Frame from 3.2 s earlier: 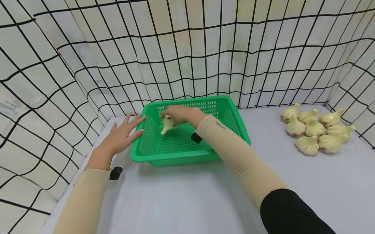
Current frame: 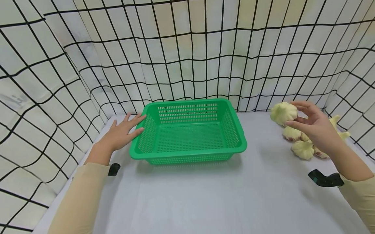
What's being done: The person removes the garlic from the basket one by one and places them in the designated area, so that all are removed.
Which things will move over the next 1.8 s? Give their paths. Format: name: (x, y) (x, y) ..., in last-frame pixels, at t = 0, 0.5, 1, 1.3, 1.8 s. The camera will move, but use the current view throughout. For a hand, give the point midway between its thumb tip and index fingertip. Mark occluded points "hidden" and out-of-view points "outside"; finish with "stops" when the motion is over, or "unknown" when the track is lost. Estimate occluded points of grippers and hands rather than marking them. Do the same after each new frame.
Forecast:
pale garlic bulb: (284, 113) (303, 119) (325, 119) (336, 121) (352, 129)
right hand: (279, 115) (299, 120) (321, 121) (332, 122) (345, 128)

